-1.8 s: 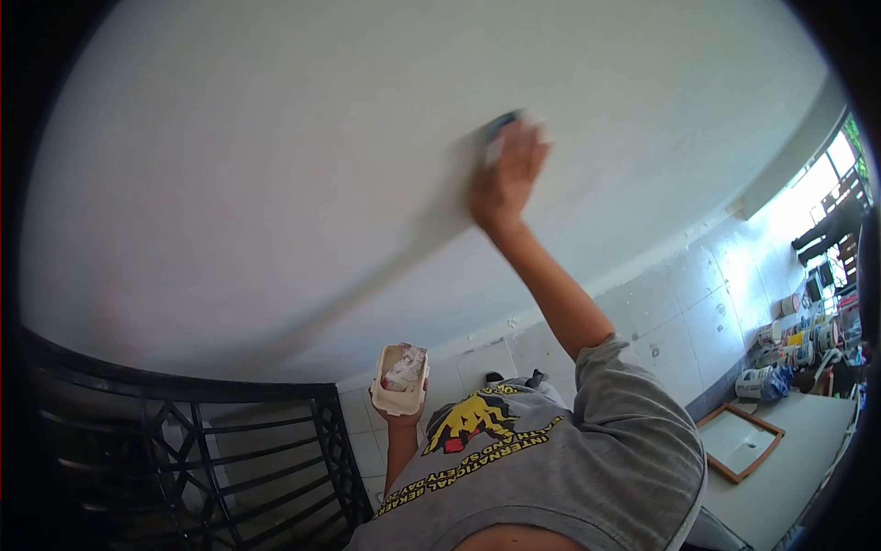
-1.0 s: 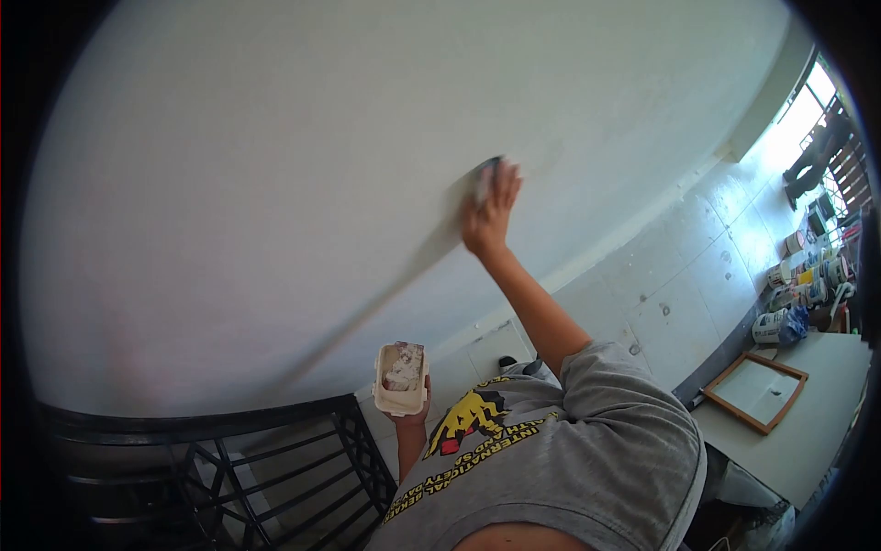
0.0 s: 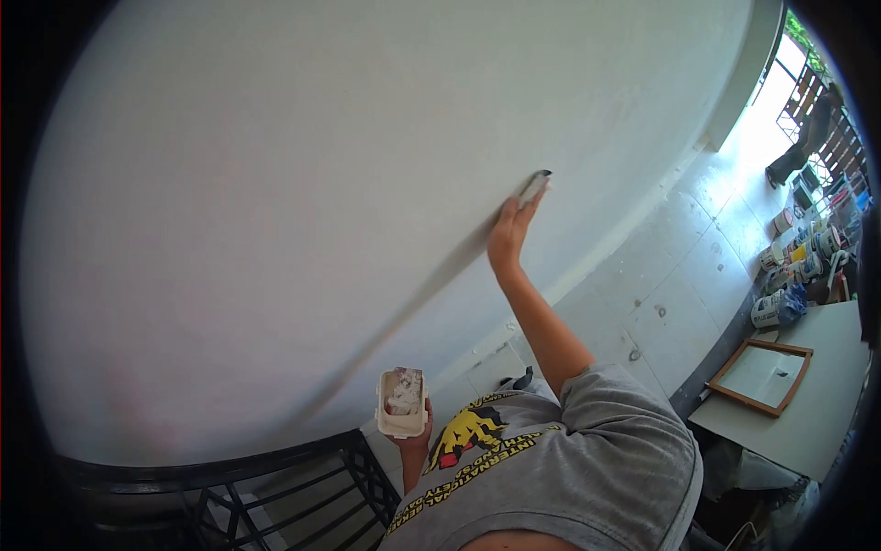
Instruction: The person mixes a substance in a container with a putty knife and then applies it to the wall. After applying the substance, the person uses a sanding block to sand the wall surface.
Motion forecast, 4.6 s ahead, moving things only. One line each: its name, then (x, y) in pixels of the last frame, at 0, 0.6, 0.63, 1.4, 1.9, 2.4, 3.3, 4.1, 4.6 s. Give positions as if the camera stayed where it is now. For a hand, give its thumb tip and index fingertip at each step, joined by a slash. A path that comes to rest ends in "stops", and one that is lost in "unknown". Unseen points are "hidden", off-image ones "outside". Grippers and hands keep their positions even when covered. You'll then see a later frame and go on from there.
dark gray sanding block: (534, 187) (542, 189) (547, 194) (567, 151) (566, 141) (561, 143) (472, 190) (494, 227) (490, 180)
right hand: (522, 197)/(547, 182) (529, 199)/(551, 185) (532, 200)/(551, 187) (555, 151)/(574, 142) (549, 145)/(571, 138) (542, 150)/(568, 138) (451, 211)/(472, 176) (475, 239)/(495, 214) (470, 197)/(489, 165)

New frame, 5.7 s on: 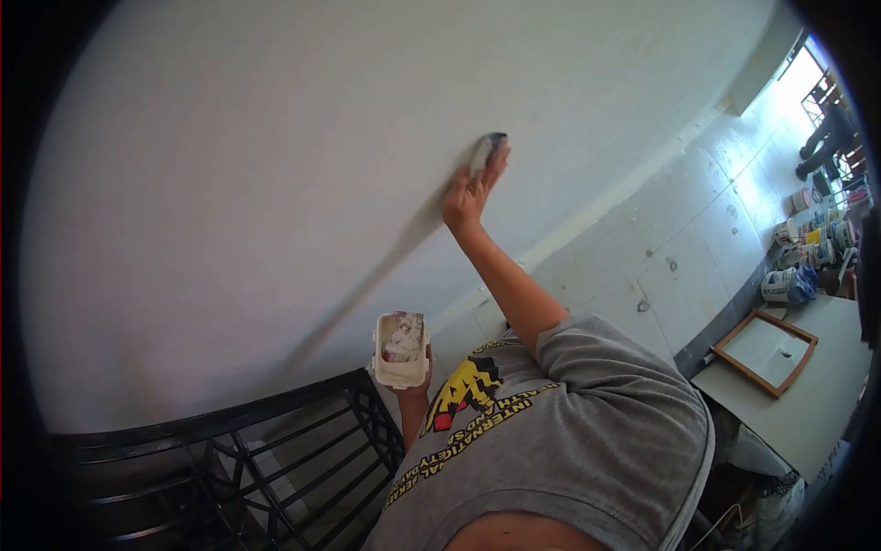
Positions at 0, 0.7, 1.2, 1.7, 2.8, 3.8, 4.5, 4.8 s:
dark gray sanding block: (487, 154) (501, 156) (465, 185) (562, 164) (562, 156) outside outside outside
left hand: (376, 357)/(390, 336) (376, 359)/(390, 337) (372, 353)/(388, 331) (364, 344)/(386, 320) (363, 338)/(387, 315) stops
right hand: (468, 165)/(499, 142) (479, 166)/(509, 145) (439, 202)/(450, 170) (554, 163)/(566, 163) (556, 147)/(551, 145) outside outside outside

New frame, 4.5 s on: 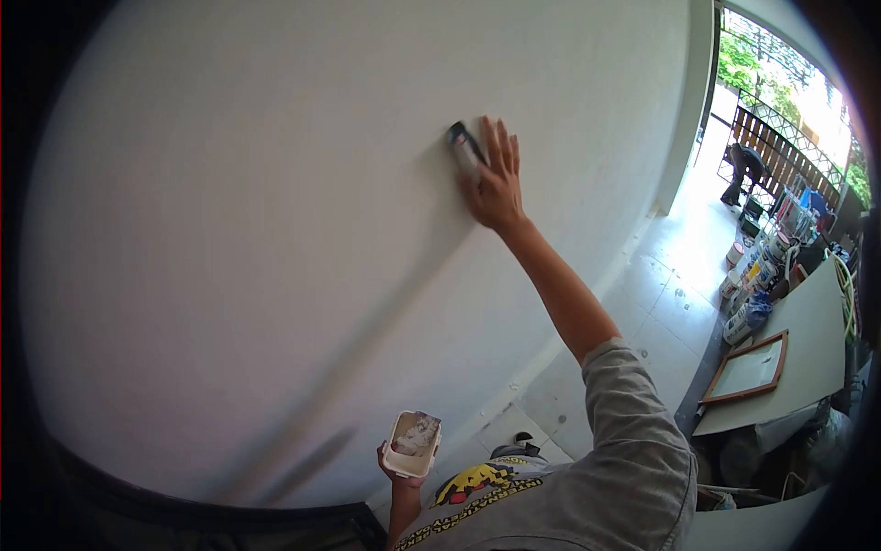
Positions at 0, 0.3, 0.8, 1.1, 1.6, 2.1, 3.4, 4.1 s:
dark gray sanding block: (465, 147) (498, 114) (469, 120) (533, 92) (549, 67) (369, 91) (505, 399) (444, 263)
right hand: (461, 171)/(467, 134) (483, 134)/(501, 111) (461, 147)/(475, 113) (507, 108)/(524, 87) (538, 74)/(560, 69) (373, 125)/(351, 90) (504, 395)/(509, 396) (444, 273)/(440, 272)

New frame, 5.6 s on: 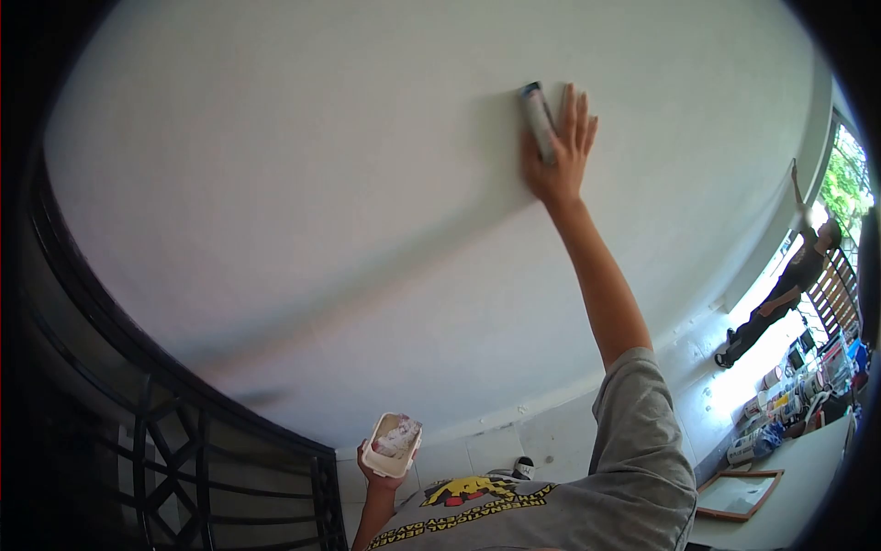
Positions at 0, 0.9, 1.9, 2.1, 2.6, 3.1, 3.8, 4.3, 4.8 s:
dark gray sanding block: (540, 121) (530, 141) (560, 121) (561, 119) (500, 93) (588, 68) (531, 277) (592, 137) (472, 222)
right hand: (524, 132)/(527, 98) (521, 151)/(513, 120) (545, 125)/(564, 95) (539, 124)/(546, 95) (504, 101)/(482, 69) (561, 59)/(593, 49) (518, 274)/(538, 255) (569, 137)/(579, 124) (462, 231)/(469, 198)

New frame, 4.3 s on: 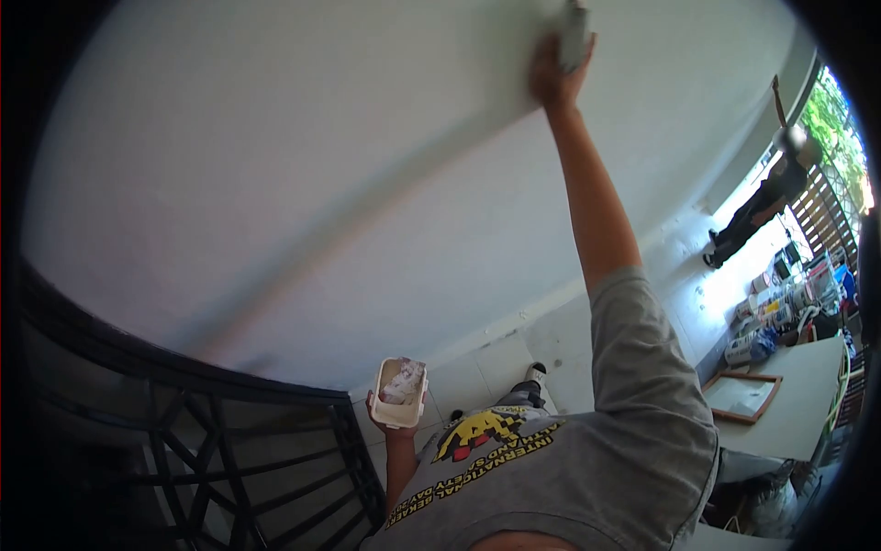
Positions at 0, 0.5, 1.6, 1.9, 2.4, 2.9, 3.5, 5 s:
dark gray sanding block: (573, 36) (448, 135) (519, 338) (503, 295) (445, 319) (487, 307) (479, 284) (632, 84)
left hand: (366, 393)/(389, 370) (371, 390)/(391, 371) (371, 389)/(391, 366) (373, 389)/(392, 367) (402, 394)/(401, 377) (377, 394)/(395, 375) (375, 394)/(393, 373) (380, 410)/(390, 382)
right hand: (547, 36)/(556, 23) (436, 147)/(442, 108) (511, 339)/(519, 335) (495, 295)/(499, 288) (442, 324)/(444, 314) (483, 309)/(496, 296) (485, 287)/(486, 284) (596, 99)/(617, 72)

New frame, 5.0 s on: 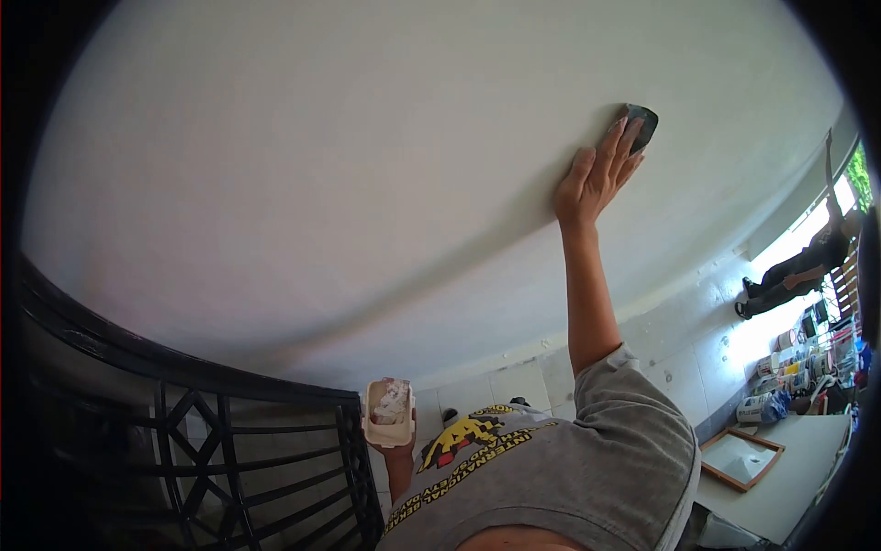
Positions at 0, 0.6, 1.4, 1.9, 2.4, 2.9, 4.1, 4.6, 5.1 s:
dark gray sanding block: (632, 131) (613, 122) (535, 116) (541, 88) (460, 72) outside (445, 180) (486, 292) (430, 183)
left hand: (363, 421)/(377, 397) (348, 405)/(377, 388) (345, 396)/(379, 384) (345, 390)/(380, 387) (348, 393)/(378, 385) (349, 395)/(379, 385) (357, 394)/(385, 386) stops
right hand: (587, 149)/(617, 116) (523, 151)/(582, 97) (461, 161)/(516, 92) (464, 120)/(530, 60) (390, 136)/(432, 62) (372, 40)/outside (396, 242)/(438, 184) (449, 313)/(483, 285) (379, 232)/(427, 178)

